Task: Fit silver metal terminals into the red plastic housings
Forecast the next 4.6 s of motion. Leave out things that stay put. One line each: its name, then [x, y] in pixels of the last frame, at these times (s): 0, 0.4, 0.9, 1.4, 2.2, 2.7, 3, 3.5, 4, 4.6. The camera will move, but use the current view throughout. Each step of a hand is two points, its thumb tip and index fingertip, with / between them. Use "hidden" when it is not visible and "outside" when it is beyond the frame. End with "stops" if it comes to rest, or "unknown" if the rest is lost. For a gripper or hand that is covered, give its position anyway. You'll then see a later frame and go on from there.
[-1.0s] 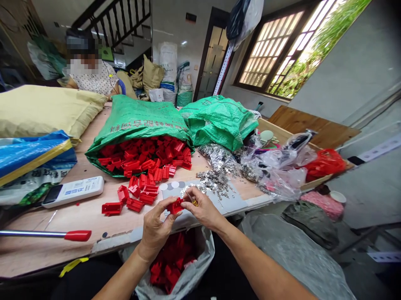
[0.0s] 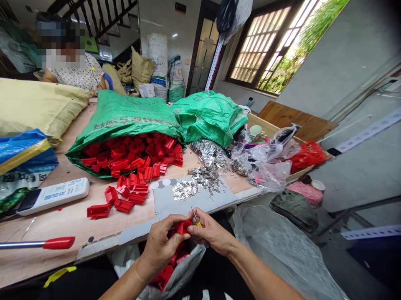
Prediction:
red plastic housing: [183, 227] [183, 223] [154, 193] [158, 195] [161, 198] [164, 201] [164, 204] stops
small yellow-handled awl: [197, 221] [197, 219] hidden hidden [177, 198] [180, 203] [181, 201] [181, 211] [180, 211] [175, 211]
left hand: [185, 233]/[188, 220] [183, 227]/[182, 215] [151, 193]/[148, 183] [157, 195]/[154, 185] [161, 198]/[160, 185] [165, 202]/[165, 188] [170, 211]/[169, 199] [168, 213]/[172, 201] stops
right hand: [189, 228]/[191, 221] [191, 227]/[190, 218] [187, 194]/[185, 193] [188, 192]/[186, 192] [171, 200]/[170, 202] [172, 209]/[169, 204] [183, 208]/[175, 202] [181, 213]/[175, 212] [181, 212]/[175, 214] [176, 212]/[172, 213]

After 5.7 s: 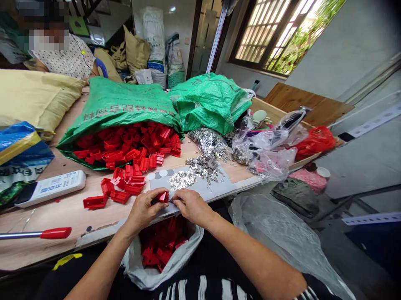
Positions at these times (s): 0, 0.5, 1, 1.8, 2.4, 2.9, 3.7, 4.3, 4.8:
red plastic housing: [163, 197] [164, 200] [164, 215] [171, 235] hidden hidden hidden hidden hidden
red plastic housing: hidden [136, 181] [136, 181] [136, 181] [136, 182] [150, 205] [171, 238] [184, 230] [189, 237]
small yellow-handled awl: [173, 200] [178, 198] [176, 213] hidden hidden [170, 202] [186, 209] [200, 215] [200, 218]
silver metal terminal: hidden hidden hidden hidden hidden hidden [210, 182] [191, 212] [189, 217]
left hand: [166, 203]/[168, 192] [164, 195]/[162, 196] [158, 209]/[163, 207] [166, 226]/[166, 231] [161, 242]/[163, 243] [156, 231]/[147, 215] [173, 235]/[169, 232] [192, 217]/[192, 222] [192, 223]/[193, 227]
right hand: [176, 201]/[172, 202] [182, 202]/[175, 194] [173, 219]/[163, 211] [177, 224]/[171, 229] [148, 190]/[142, 182] [161, 204]/[158, 204] [213, 185]/[212, 185] [196, 218]/[191, 217] [196, 223]/[193, 221]

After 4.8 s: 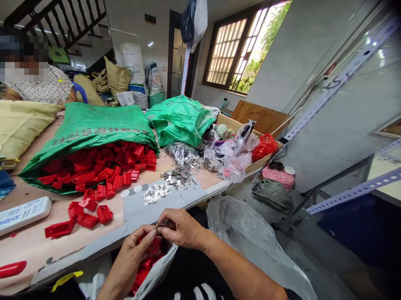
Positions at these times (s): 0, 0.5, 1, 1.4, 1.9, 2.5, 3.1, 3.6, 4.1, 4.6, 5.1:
red plastic housing: [149, 242] [151, 243] [144, 238] [139, 233] [142, 234] [143, 240] [145, 242] stops
right hand: [162, 230]/[159, 228] [161, 234]/[160, 229] [160, 229]/[160, 224] [162, 224]/[161, 224] [158, 227]/[157, 228] [158, 231]/[153, 233] [156, 234]/[147, 235] [154, 230]/[156, 230] [154, 230]/[155, 233] [155, 229]/[156, 233] [154, 231]/[160, 229]

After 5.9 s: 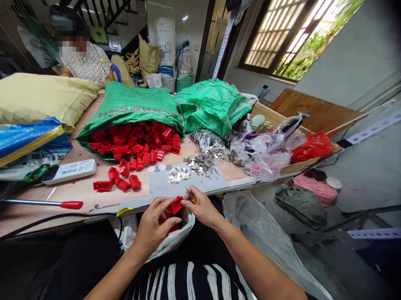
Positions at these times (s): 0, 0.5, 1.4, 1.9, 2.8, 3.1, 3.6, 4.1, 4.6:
red plastic housing: [175, 205] [175, 208] [176, 213] [168, 203] [163, 202] [162, 202] [161, 198] [163, 195] [160, 192]
small yellow-handled awl: [192, 198] [190, 202] [191, 206] hidden hidden hidden [180, 189] [178, 199] [177, 189]
silver metal terminal: hidden hidden hidden hidden hidden [190, 174] [172, 192] [170, 200] hidden
left hand: [177, 215]/[176, 198] [177, 215]/[179, 203] [175, 219]/[177, 208] [167, 206]/[168, 198] [161, 201]/[161, 187] [161, 202]/[160, 188] [162, 198]/[160, 184] [165, 198]/[164, 183] [164, 197]/[166, 184]
right hand: [181, 202]/[187, 201] [180, 206]/[185, 203] [183, 213]/[181, 206] [195, 177]/[194, 177] [194, 176]/[194, 176] [193, 176]/[192, 177] [174, 192]/[174, 195] [172, 202]/[170, 203] [177, 193]/[171, 190]

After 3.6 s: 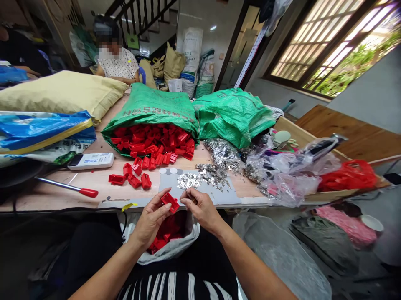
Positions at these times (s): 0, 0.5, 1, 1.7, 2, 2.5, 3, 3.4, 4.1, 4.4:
red plastic housing: [170, 203] [172, 200] [169, 196] [169, 195] [169, 196] [166, 199] [167, 208] [167, 209] [156, 215] hidden
small yellow-handled awl: [190, 197] [186, 207] [186, 195] [180, 201] [177, 202] [183, 199] [178, 206] [178, 207] [162, 195] hidden
silver metal terminal: [181, 198] [178, 206] hidden hidden hidden hidden hidden hidden hidden hidden
left hand: [171, 203]/[170, 187] [174, 203]/[174, 187] [172, 202]/[176, 189] [172, 202]/[176, 190] [172, 202]/[176, 191] [171, 204]/[172, 194] [164, 201]/[165, 202] [163, 203]/[167, 202] [158, 210]/[159, 210] [158, 215]/[160, 207]
right hand: [183, 198]/[182, 202] [180, 208]/[177, 209] [186, 200]/[179, 195] [181, 203]/[176, 202] [179, 203]/[176, 203] [185, 203]/[180, 201] [175, 213]/[169, 203] [175, 212]/[169, 205] [163, 198]/[159, 197] [150, 197]/[143, 192]

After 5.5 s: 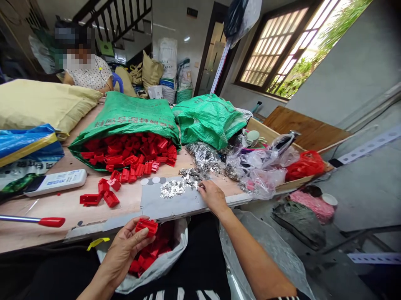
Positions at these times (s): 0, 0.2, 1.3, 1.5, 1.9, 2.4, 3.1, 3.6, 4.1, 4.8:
red plastic housing: [147, 227] [145, 227] [150, 221] [152, 222] [151, 226] [153, 225] [155, 227] [153, 226] [156, 231] [149, 223]
small yellow-handled awl: hidden hidden [171, 215] [169, 219] [169, 221] [176, 215] [173, 219] [171, 218] [171, 222] [176, 207]
silver metal terminal: hidden [197, 187] [162, 214] [161, 218] [159, 220] hidden hidden hidden hidden hidden
left hand: [150, 228]/[147, 218] [149, 228]/[146, 219] [154, 227]/[151, 213] [154, 228]/[153, 214] [155, 230]/[153, 215] [155, 231]/[154, 216] [158, 232]/[157, 218] [158, 231]/[156, 217] [160, 235]/[161, 222] [153, 229]/[149, 217]
right hand: [201, 188]/[199, 187] [199, 188]/[198, 186] [164, 219]/[163, 220] [163, 223]/[162, 224] [163, 224]/[160, 225] [165, 219]/[165, 219] [158, 225]/[166, 221] [158, 225]/[166, 219] [161, 231]/[167, 223] [164, 212]/[165, 210]

